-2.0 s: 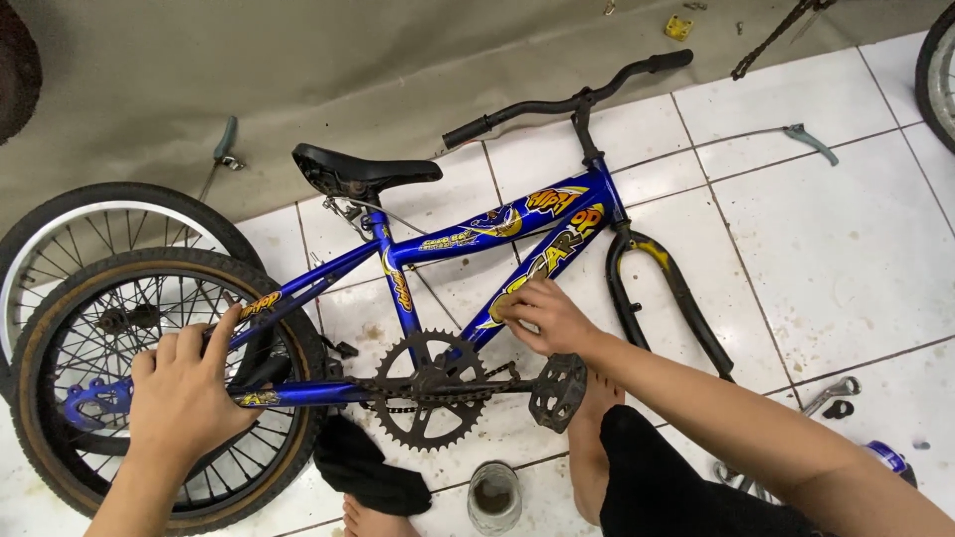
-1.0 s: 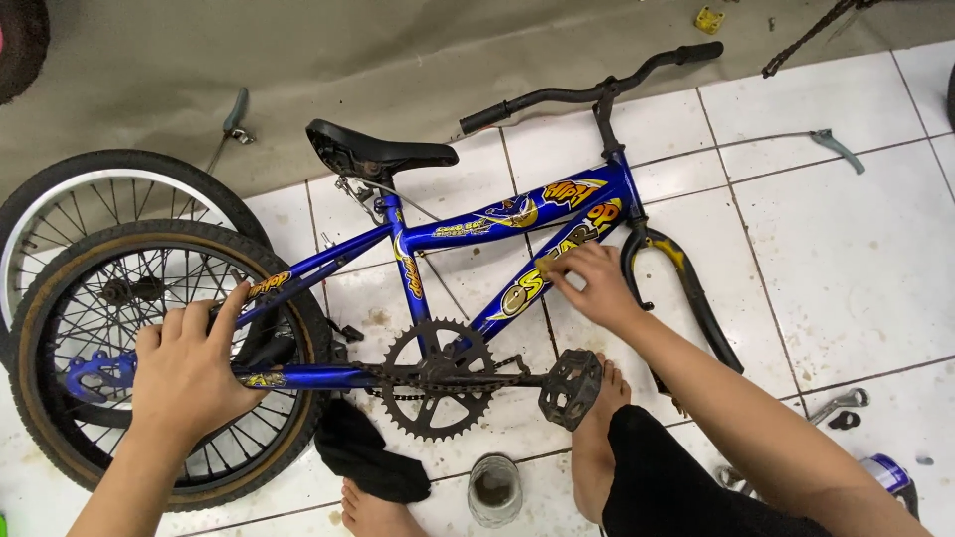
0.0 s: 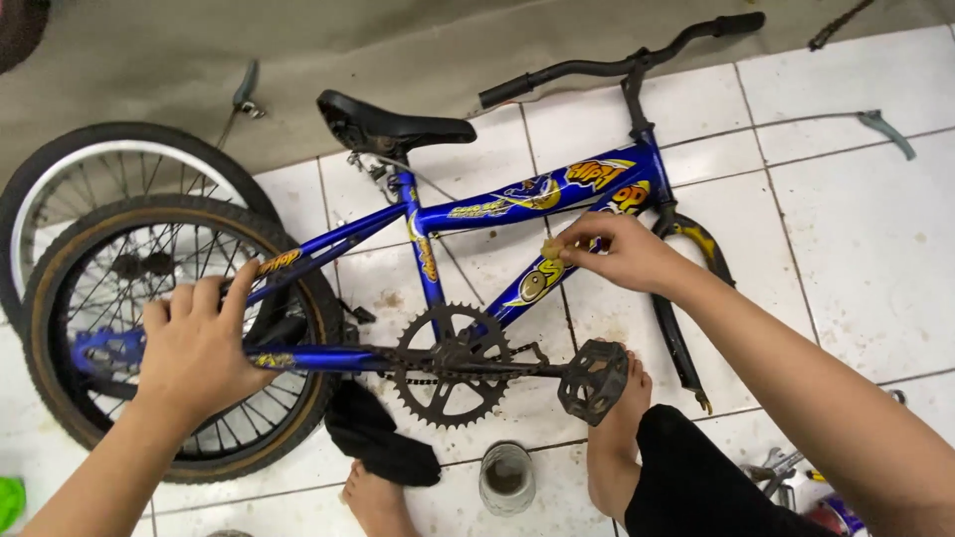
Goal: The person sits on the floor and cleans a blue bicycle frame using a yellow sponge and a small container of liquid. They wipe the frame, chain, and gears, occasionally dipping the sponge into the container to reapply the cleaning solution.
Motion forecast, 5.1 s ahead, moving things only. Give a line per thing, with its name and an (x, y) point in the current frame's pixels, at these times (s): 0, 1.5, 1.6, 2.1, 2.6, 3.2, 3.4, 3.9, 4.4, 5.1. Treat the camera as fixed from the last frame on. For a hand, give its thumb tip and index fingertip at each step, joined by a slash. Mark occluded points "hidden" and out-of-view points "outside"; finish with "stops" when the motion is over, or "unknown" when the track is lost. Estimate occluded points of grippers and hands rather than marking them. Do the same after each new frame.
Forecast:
yellow sponge: (554, 249) (455, 299) (453, 289) (449, 312) (486, 319) (498, 324) (526, 327) (398, 380) (411, 385) (450, 397)
left hand: (291, 359)/(244, 260) (428, 428)/(406, 361) (428, 430)/(405, 362) (430, 427)/(409, 357) (431, 426)/(408, 352) (431, 428)/(408, 349) (420, 420)/(394, 334) (370, 351)/(328, 330) stops
right hand: (564, 257)/(561, 250) (454, 314)/(447, 302) (458, 306)/(455, 296) (468, 320)/(463, 321) (500, 325)/(500, 323) (521, 332)/(517, 331) (539, 326)/(532, 327) (416, 383)/(408, 380) (420, 390)/(423, 389) (462, 396)/(462, 400)

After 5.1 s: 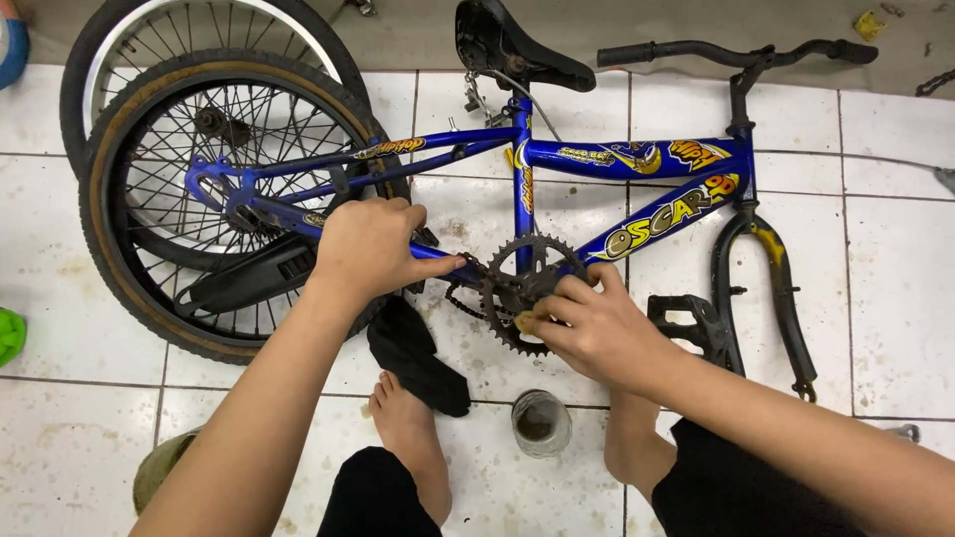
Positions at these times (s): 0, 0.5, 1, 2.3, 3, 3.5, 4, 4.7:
yellow sponge: (525, 321) (530, 317) (510, 336) (581, 271) (579, 280) (607, 258) (602, 277) (596, 288)
left hand: (456, 265)/(411, 230) (456, 263)/(411, 229) (454, 264)/(410, 231) (454, 268)/(421, 233) (458, 279)/(457, 274) stops
right hand: (538, 321)/(536, 326) (543, 319)/(544, 328) (520, 340)/(518, 342) (594, 276)/(587, 269) (596, 286)/(590, 276) (624, 261)/(614, 253) (607, 272)/(604, 267) (606, 284)/(604, 276)

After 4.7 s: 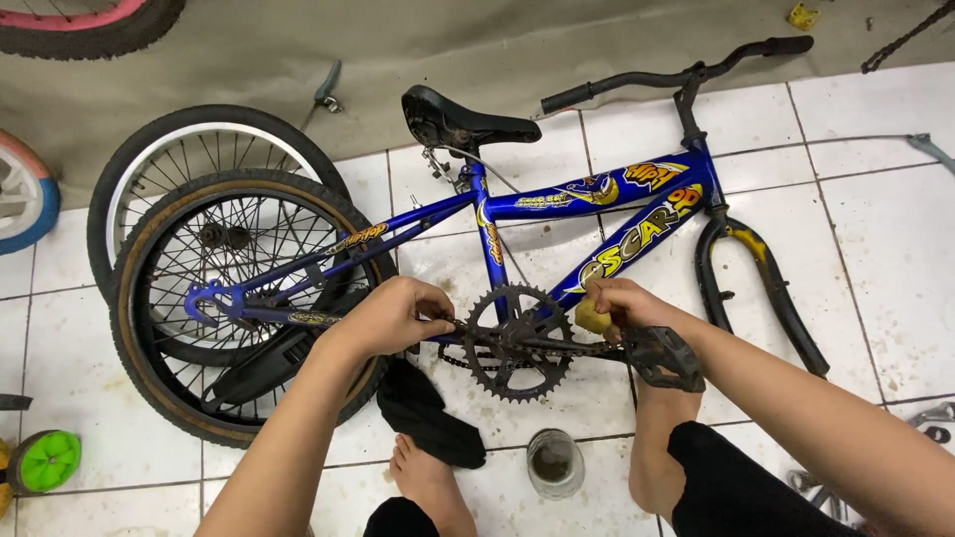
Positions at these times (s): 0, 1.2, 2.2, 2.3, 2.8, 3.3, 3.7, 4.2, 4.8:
yellow sponge: (591, 315) (553, 290) (514, 282) (512, 275) (475, 332) (481, 327) (506, 347) (537, 372) (553, 327)
left hand: (445, 328)/(452, 324) (466, 324)/(473, 300) (472, 326)/(476, 316) (472, 324)/(474, 316) (473, 298)/(474, 292) (472, 291)/(472, 278) (468, 283)/(462, 272) stops
right hand: (599, 309)/(597, 302) (571, 296)/(562, 290) (528, 290)/(526, 287) (525, 281)/(524, 278) (480, 342)/(486, 335) (496, 338)/(487, 335) (544, 370)/(536, 370) (554, 378)/(545, 377) (570, 398)/(569, 401)

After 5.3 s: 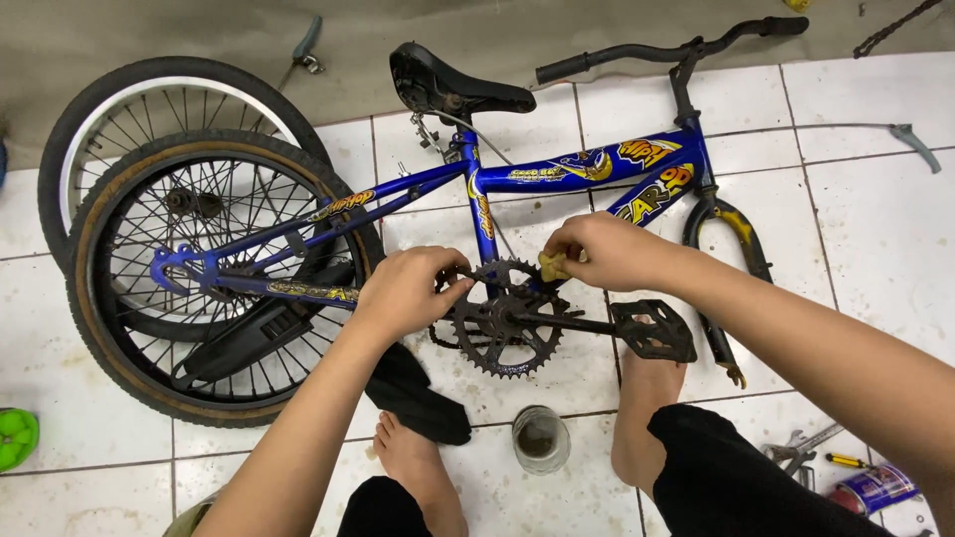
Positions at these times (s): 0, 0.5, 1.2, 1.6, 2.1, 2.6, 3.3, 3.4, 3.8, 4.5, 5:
yellow sponge: (554, 267) (576, 292) (572, 268) (493, 276) (498, 267) (483, 267) (482, 272) (480, 278) (488, 272) (525, 265) (533, 287)
left hand: (461, 284)/(463, 271) (466, 290)/(467, 283) (459, 288)/(457, 264) (456, 279)/(455, 251) (449, 282)/(455, 259) (449, 285)/(451, 265) (454, 300)/(448, 292) (454, 303)/(451, 291) (447, 304)/(450, 293) (457, 288)/(448, 276) (440, 263)/(438, 251)
right hand: (563, 268)/(556, 262) (585, 285)/(578, 290) (581, 266)/(571, 264) (503, 278)/(495, 268) (511, 279)/(506, 272) (498, 271)/(487, 265) (496, 274)/(484, 265) (498, 283)/(487, 274) (500, 279)/(486, 267) (543, 275)/(535, 270) (550, 290)/(546, 289)

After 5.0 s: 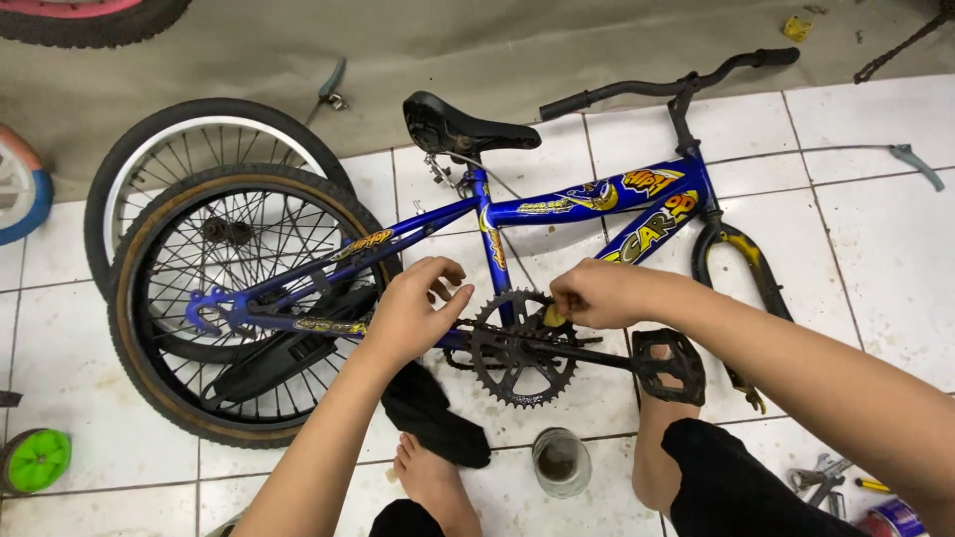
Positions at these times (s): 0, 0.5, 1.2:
yellow sponge: (555, 315) (476, 331) hidden
left hand: (464, 292)/(461, 280) (421, 276)/(404, 272) (424, 285)/(401, 279)
right hand: (572, 317)/(568, 317) (488, 334)/(478, 332) (550, 378)/(546, 377)

